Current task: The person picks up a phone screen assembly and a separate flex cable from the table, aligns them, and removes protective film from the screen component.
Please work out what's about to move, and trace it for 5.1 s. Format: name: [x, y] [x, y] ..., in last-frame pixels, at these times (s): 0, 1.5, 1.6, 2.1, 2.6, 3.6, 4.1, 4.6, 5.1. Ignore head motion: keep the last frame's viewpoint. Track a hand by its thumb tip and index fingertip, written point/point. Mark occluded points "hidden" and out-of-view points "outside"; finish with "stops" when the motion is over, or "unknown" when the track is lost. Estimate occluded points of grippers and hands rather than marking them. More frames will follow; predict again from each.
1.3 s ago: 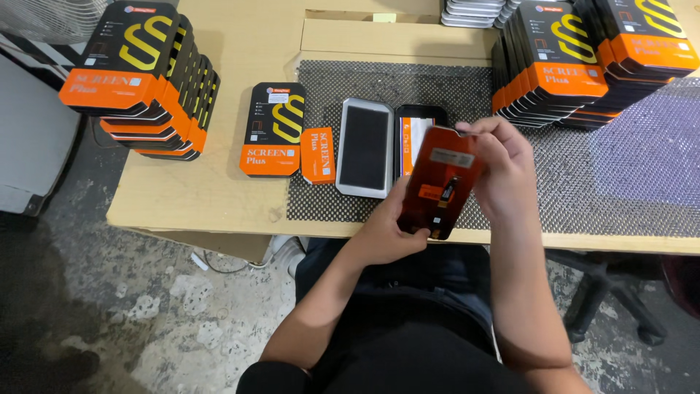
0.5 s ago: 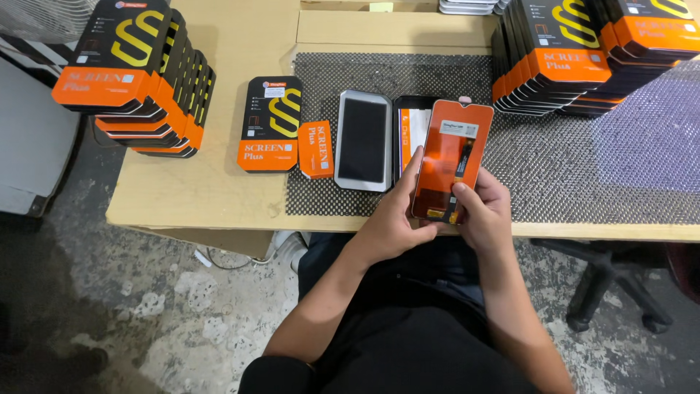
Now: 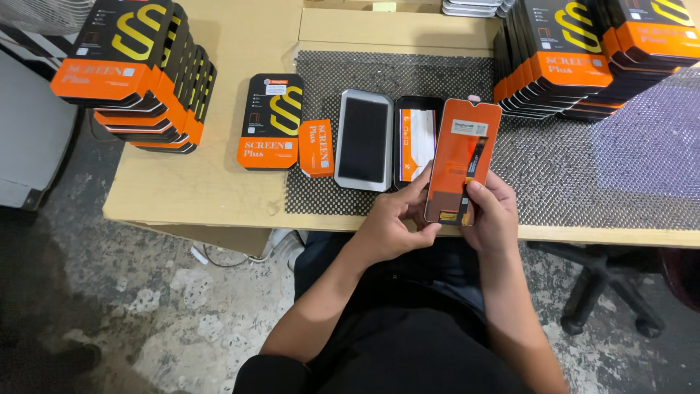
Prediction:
phone screen assembly with orange back: [463, 163] [418, 204] [417, 207] [407, 214] [411, 212] [457, 163] [435, 159] [441, 142] [417, 143]
left hand: [440, 231]/[434, 163] [382, 174]/[396, 157] [378, 173]/[395, 154] [367, 165]/[385, 162] [384, 166]/[374, 179] [448, 227]/[440, 182] [435, 209]/[430, 174] [438, 222]/[430, 191] [373, 194]/[341, 160]
right hand: [469, 179]/[460, 169] [428, 231]/[430, 229] [428, 234]/[431, 234] [418, 239]/[415, 234] [414, 236]/[414, 232] [455, 189]/[450, 180] [431, 214]/[445, 170] [445, 165]/[441, 138] [412, 156]/[420, 123]

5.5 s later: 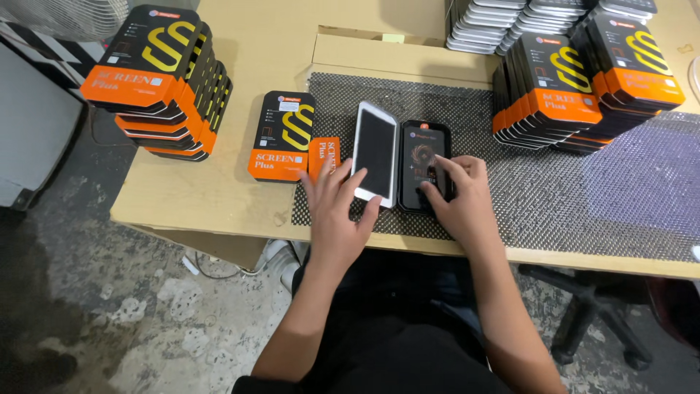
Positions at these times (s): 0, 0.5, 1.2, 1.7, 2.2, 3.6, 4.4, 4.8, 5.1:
black hinged tin with yellow logo: [399, 161] [423, 148] [425, 161] [425, 163] [434, 188] [442, 202] [460, 177] [461, 177] [448, 193]
orange Screen Plus sleeve: [324, 160] [324, 160] [324, 160] [324, 160] [324, 160] [358, 180] [376, 186] [375, 193] [381, 197]
left hand: [381, 197]/[365, 172] [433, 201]/[449, 177] [425, 215]/[449, 204] [435, 226]/[445, 208] [420, 236]/[412, 227] [368, 224]/[370, 171] [411, 215]/[370, 163] [381, 226]/[383, 154] [382, 235]/[387, 158]
right hand: [426, 186]/[438, 157] [432, 205]/[436, 187] [455, 194]/[444, 173] [449, 194]/[442, 177] [444, 188]/[473, 154] [479, 192]/[488, 156] [499, 185]/[523, 159] [496, 187]/[526, 159] [480, 198]/[507, 159]

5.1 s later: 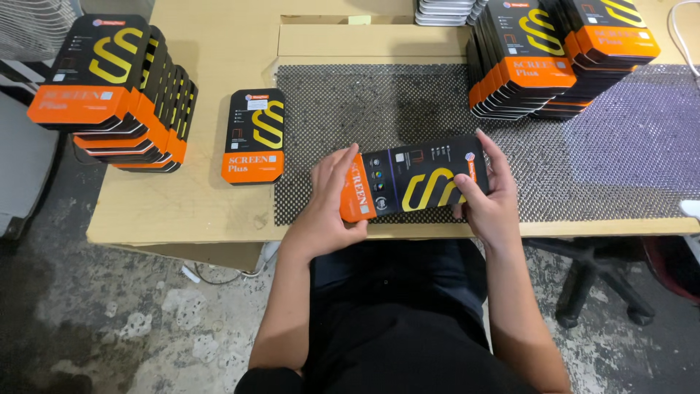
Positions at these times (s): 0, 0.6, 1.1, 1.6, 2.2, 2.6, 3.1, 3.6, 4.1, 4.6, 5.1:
black hinged tin with yellow logo: [422, 176] [417, 186] [436, 206] [535, 91] [562, 24] [552, 21] [543, 33] stops
orange Screen Plus sleeve: [355, 188] [369, 198] [404, 239] [515, 140] [559, 59] [554, 52] [552, 63] stops
black hinged tin with yellow logo and white sticker: [254, 136] [254, 136] [254, 136] [254, 136] [254, 136] [254, 136] [254, 136] [270, 129] [319, 131] [419, 182] [416, 178]
orange Screen Plus sleeve: [253, 166] [253, 166] [253, 166] [253, 166] [253, 166] [253, 166] [253, 166] [270, 157] [303, 169] [377, 196] [354, 192]
left hand: [362, 226]/[357, 146] [377, 235]/[373, 150] [385, 222]/[393, 189] [479, 143]/[462, 102] [535, 66]/[506, 39] [517, 68]/[505, 34] [354, 158]/[339, 136] [298, 162]/[262, 152] [325, 185]/[294, 153] [389, 230]/[392, 178] [367, 225]/[370, 160]
right hand: [458, 177]/[482, 134] [438, 189]/[457, 137] [472, 170]/[470, 139] [546, 165]/[559, 123] [577, 82]/[593, 60] [573, 77]/[592, 52] [441, 174]/[457, 144] [381, 206]/[377, 197] [382, 199]/[389, 153] [455, 166]/[470, 124] [454, 173]/[469, 133]

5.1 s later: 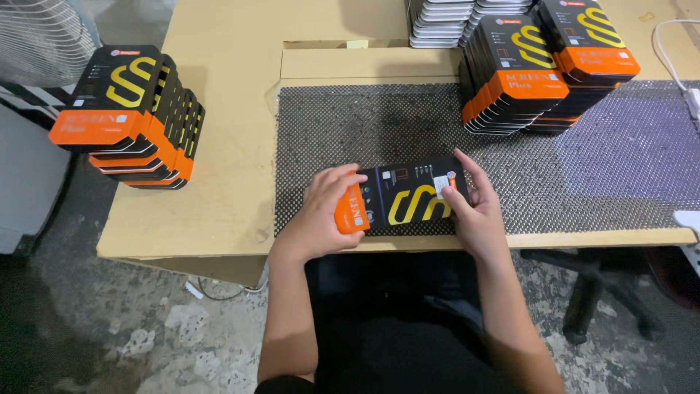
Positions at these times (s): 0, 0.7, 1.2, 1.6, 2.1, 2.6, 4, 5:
black hinged tin with yellow logo and white sticker: [411, 194] [421, 202] [412, 175] [409, 177] [407, 174] [407, 172] [375, 179] [375, 179]
orange Screen Plus sleeve: [350, 208] [286, 185] stops
left hand: [363, 240]/[365, 178] [388, 265]/[414, 199] [436, 227]/[395, 170] [423, 226]/[398, 178] [429, 224]/[401, 178] [432, 222]/[402, 171] [408, 229]/[399, 203] [411, 238]/[408, 221]
right hand: [446, 189]/[460, 151] [463, 183]/[473, 156] [435, 202]/[443, 163] [413, 219]/[422, 170] [416, 208]/[438, 159] [427, 206]/[447, 160] [414, 125]/[426, 130] [439, 120]/[431, 116]

